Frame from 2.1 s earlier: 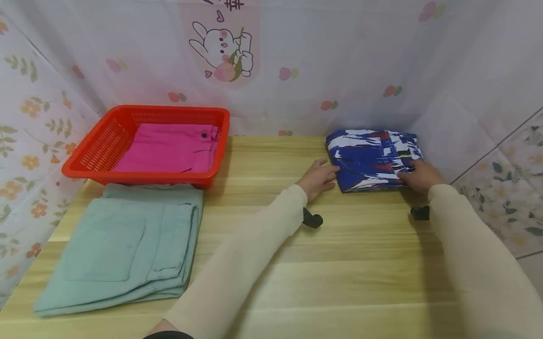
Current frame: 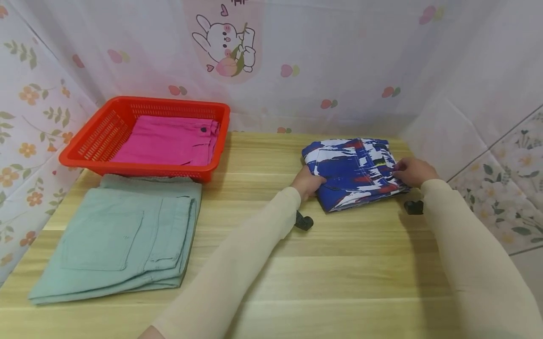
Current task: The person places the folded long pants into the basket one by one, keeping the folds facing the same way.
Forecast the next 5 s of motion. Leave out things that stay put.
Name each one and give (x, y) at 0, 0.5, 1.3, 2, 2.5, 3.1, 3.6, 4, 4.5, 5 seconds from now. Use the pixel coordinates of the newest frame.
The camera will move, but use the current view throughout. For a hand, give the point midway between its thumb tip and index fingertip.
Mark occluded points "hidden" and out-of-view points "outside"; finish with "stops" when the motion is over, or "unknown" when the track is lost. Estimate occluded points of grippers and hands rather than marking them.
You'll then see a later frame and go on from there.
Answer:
folded blue, white and red patterned pants: (354, 173) (353, 173) (351, 173) (345, 177) (337, 178) (330, 180) (329, 180) (329, 177) (328, 170) (325, 163)
left hand: (324, 175) (324, 175) (322, 175) (309, 171) (300, 171) (289, 173) (288, 175) (284, 171) (281, 162) (273, 157)
right hand: (398, 171) (399, 170) (398, 175) (387, 185) (380, 181) (372, 182) (372, 181) (373, 175) (374, 169) (373, 160)

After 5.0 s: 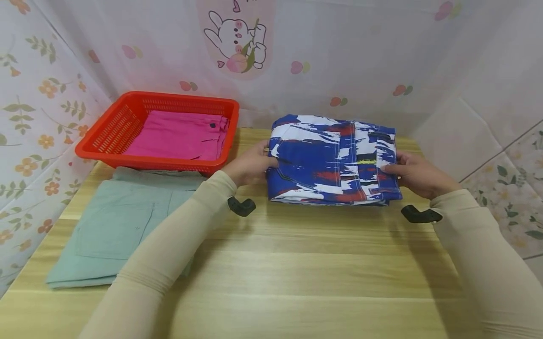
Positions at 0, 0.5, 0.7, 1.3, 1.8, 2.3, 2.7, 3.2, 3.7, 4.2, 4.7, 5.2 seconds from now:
folded blue, white and red patterned pants: (333, 161) (322, 156) (320, 155) (311, 153) (300, 154) (288, 152) (276, 150) (259, 143) (260, 142) stops
left hand: (282, 154) (269, 149) (266, 149) (255, 149) (243, 150) (229, 150) (218, 146) (201, 139) (200, 136) stops
right hand: (382, 159) (375, 154) (372, 154) (364, 151) (353, 152) (341, 150) (331, 147) (316, 140) stops

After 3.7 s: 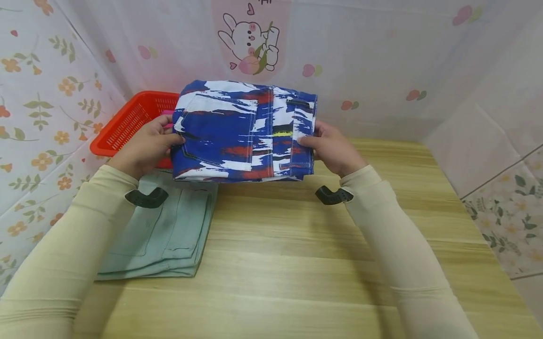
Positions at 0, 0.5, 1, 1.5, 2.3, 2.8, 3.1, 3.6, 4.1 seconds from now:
folded blue, white and red patterned pants: (244, 132) (244, 131) (243, 129) (243, 128) (244, 127) (232, 126) (224, 128) (215, 136) (211, 145)
left hand: (187, 125) (188, 124) (188, 123) (185, 122) (184, 122) (169, 115) (161, 119) (156, 121) (156, 131)
right hand: (300, 131) (300, 129) (300, 128) (299, 128) (299, 127) (288, 129) (280, 132) (271, 138) (264, 141)

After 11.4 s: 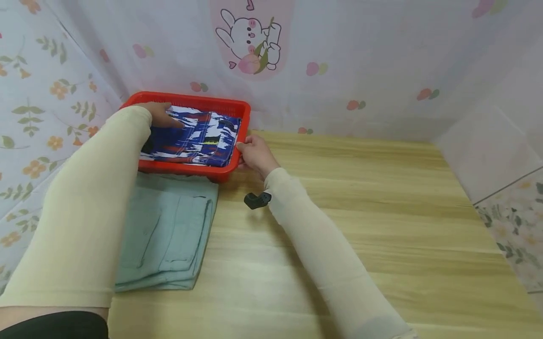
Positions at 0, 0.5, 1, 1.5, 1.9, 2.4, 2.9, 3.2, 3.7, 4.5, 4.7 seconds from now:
folded blue, white and red patterned pants: (183, 134) (184, 135) (183, 135) (182, 136) (181, 132) (181, 127) (179, 124) (179, 122) (180, 127) (178, 136) (178, 136)
left hand: (180, 115) (183, 126) (171, 138) (168, 147) unknown
right hand: (240, 142) (240, 144) (240, 143) (239, 142) (240, 142) (240, 142) (240, 143) (240, 142) (241, 143) (232, 180) (222, 190)

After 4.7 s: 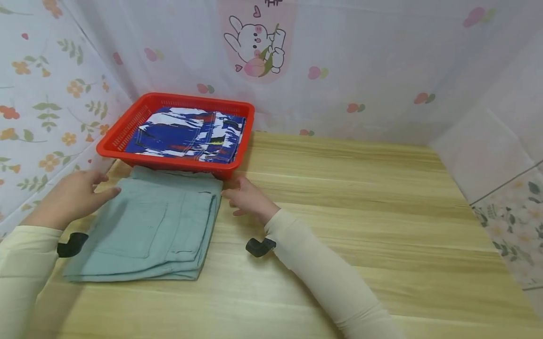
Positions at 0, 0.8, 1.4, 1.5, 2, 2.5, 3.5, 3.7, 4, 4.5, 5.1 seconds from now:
folded mint green pants: (151, 225) (151, 225) (149, 225) (149, 225) (149, 226) (148, 226) (145, 227) (142, 228) (139, 228) (135, 227) (127, 210)
left hand: (118, 185) (113, 207) (113, 211) (112, 210) (111, 207) (116, 211) (109, 208) (104, 209) (98, 211) (91, 210) (69, 199)
right hand: (228, 186) (210, 206) (202, 206) (202, 205) (199, 209) (196, 207) (197, 209) (195, 209) (192, 210) (190, 211) (186, 198)

